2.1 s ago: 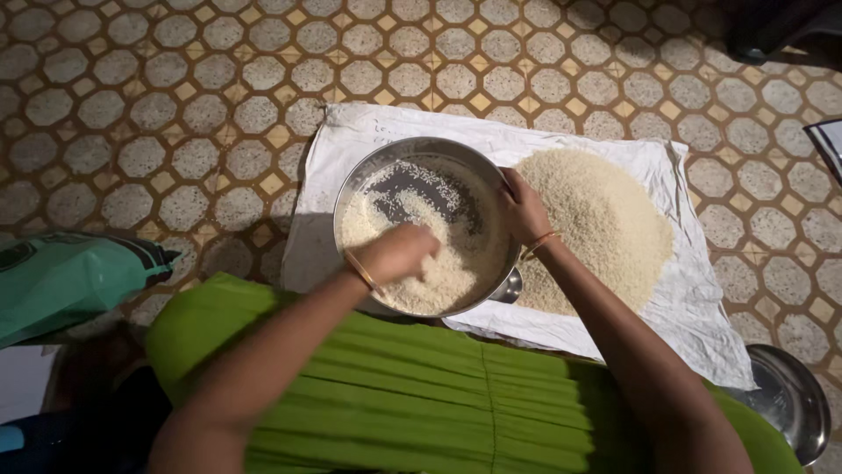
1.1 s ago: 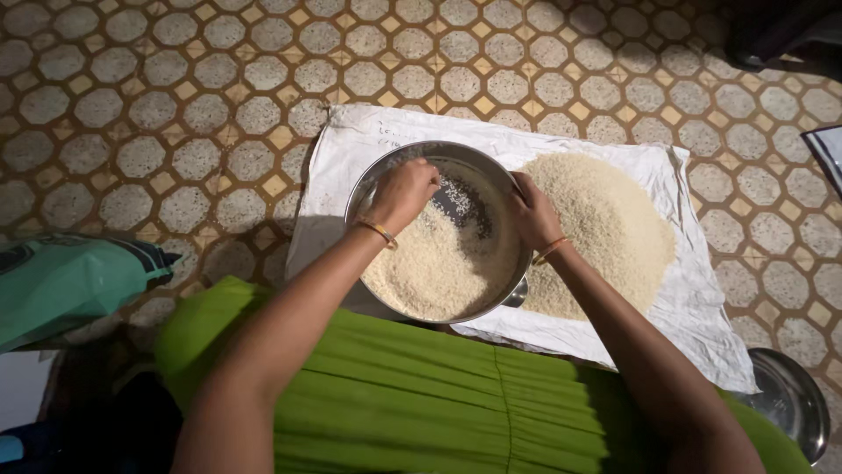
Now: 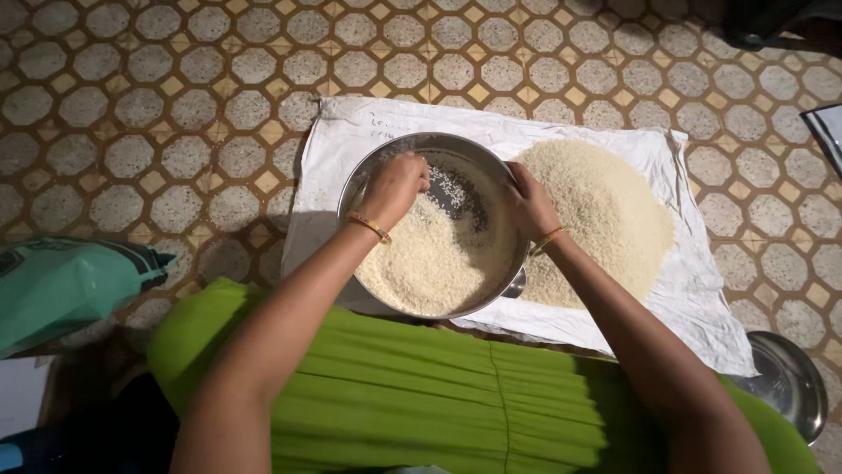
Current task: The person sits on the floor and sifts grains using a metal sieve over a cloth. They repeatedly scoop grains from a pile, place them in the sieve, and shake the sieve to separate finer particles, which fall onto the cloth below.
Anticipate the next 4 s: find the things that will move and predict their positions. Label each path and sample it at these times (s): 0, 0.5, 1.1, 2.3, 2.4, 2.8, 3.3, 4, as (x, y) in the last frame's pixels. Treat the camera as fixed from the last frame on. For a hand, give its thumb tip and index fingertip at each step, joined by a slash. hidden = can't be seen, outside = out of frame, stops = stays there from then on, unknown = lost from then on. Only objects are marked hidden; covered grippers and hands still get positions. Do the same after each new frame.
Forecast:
left hand: (428, 180)/(423, 185) (421, 168)/(419, 181) (434, 191)/(446, 201) (307, 130)/(326, 136) (291, 125)/(306, 121) (359, 163)/(361, 164) (356, 165)/(360, 168) (364, 157)/(363, 153)

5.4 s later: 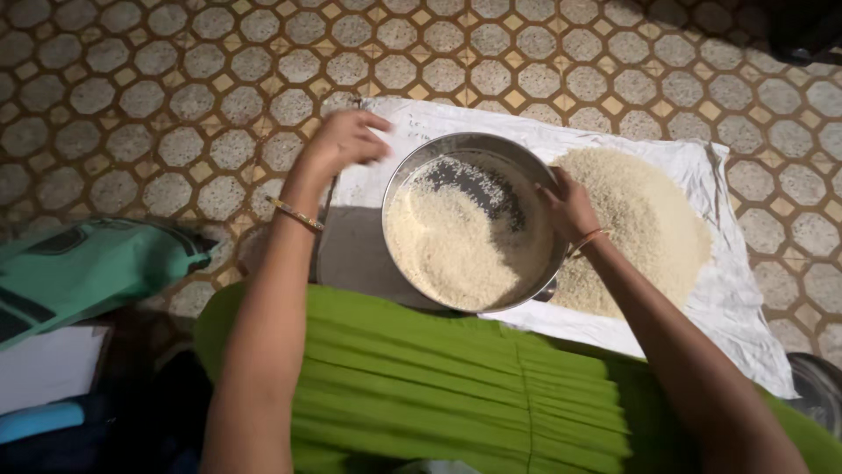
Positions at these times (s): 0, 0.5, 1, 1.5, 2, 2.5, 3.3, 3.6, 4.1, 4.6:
left hand: (385, 153)/(386, 132) (425, 230)/(422, 230) (440, 203)/(450, 200) (438, 212)/(446, 212) (415, 262)/(416, 260) (420, 268)/(415, 267) (496, 297)/(504, 301) (478, 235)/(492, 210) (482, 216)/(479, 218) (444, 245)/(423, 254)

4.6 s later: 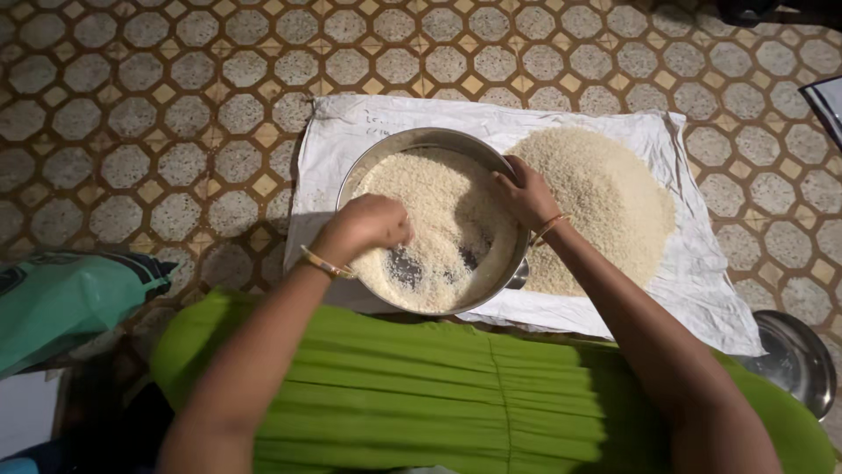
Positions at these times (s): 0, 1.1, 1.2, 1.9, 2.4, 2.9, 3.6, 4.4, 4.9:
left hand: (408, 241)/(387, 252) (424, 216)/(421, 173) (432, 245)/(437, 216) (383, 224)/(378, 212) (454, 205)/(449, 154) (403, 205)/(420, 209) (439, 189)/(432, 155) (402, 212)/(409, 208) (451, 179)/(445, 177)

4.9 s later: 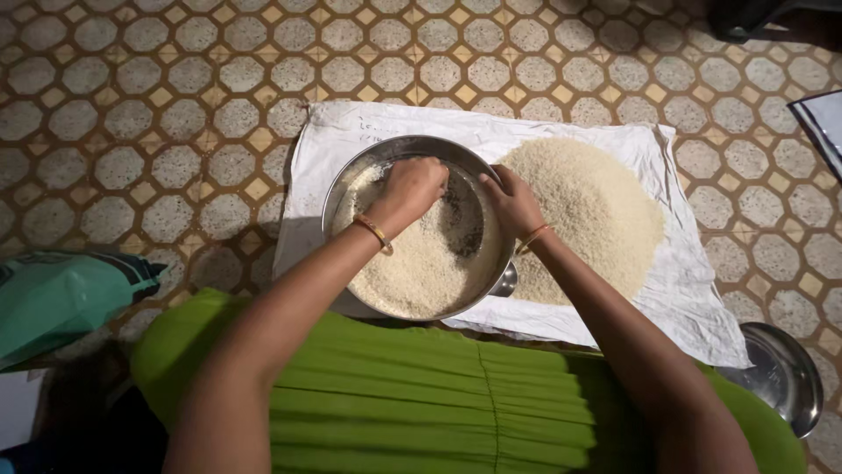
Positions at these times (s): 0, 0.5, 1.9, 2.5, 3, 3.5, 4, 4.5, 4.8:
left hand: (440, 190)/(434, 187) (439, 190)/(442, 184) (424, 233)/(386, 185) (373, 235)/(357, 231) (422, 213)/(423, 211) (358, 249)/(345, 253) (369, 258)/(366, 261) (397, 252)/(396, 244) (388, 258)/(386, 256)

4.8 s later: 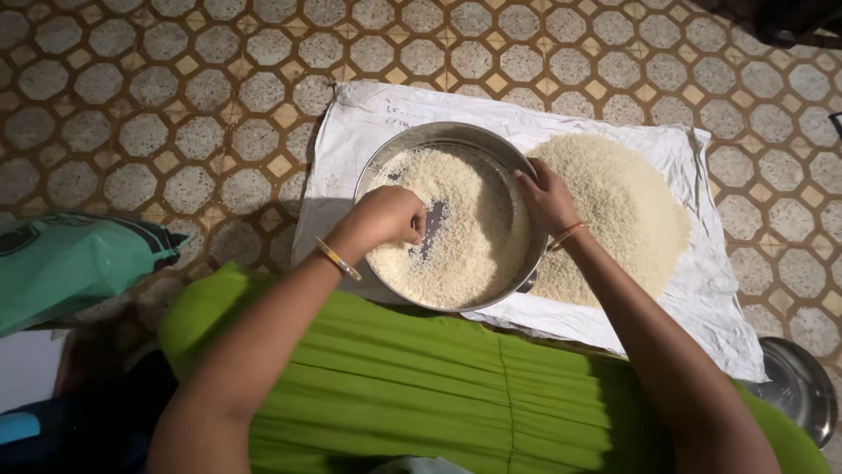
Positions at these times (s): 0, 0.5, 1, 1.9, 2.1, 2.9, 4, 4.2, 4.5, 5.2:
left hand: (417, 241)/(415, 239) (410, 235)/(408, 241) (405, 246)/(401, 242) (413, 216)/(402, 226) (424, 251)/(409, 256) (484, 267)/(503, 248) (428, 213)/(423, 168) (450, 279)/(455, 234) (456, 197)/(450, 159) (413, 176)/(423, 178)

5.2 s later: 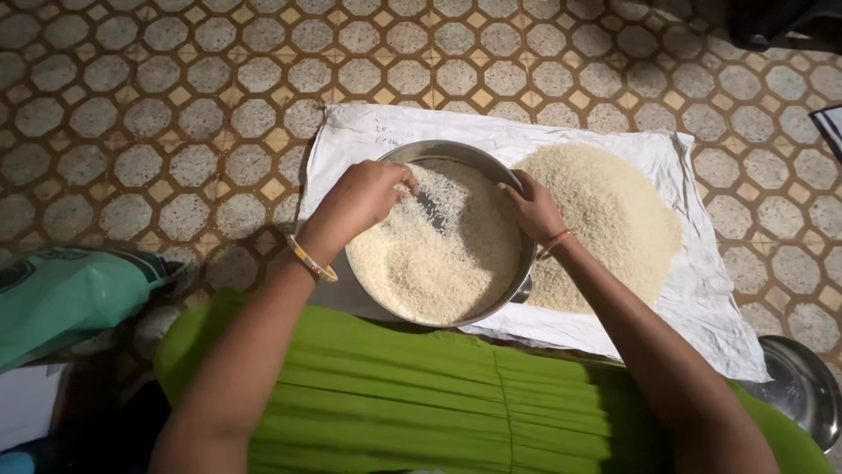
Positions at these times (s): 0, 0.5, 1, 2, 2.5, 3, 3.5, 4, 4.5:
left hand: (400, 195)/(410, 196) (403, 203)/(401, 197) (425, 230)/(425, 235) (414, 242)/(419, 233) (443, 285)/(461, 272) (447, 252)/(467, 232) (418, 289)/(384, 288) (428, 275)/(413, 283) (441, 252)/(444, 255)

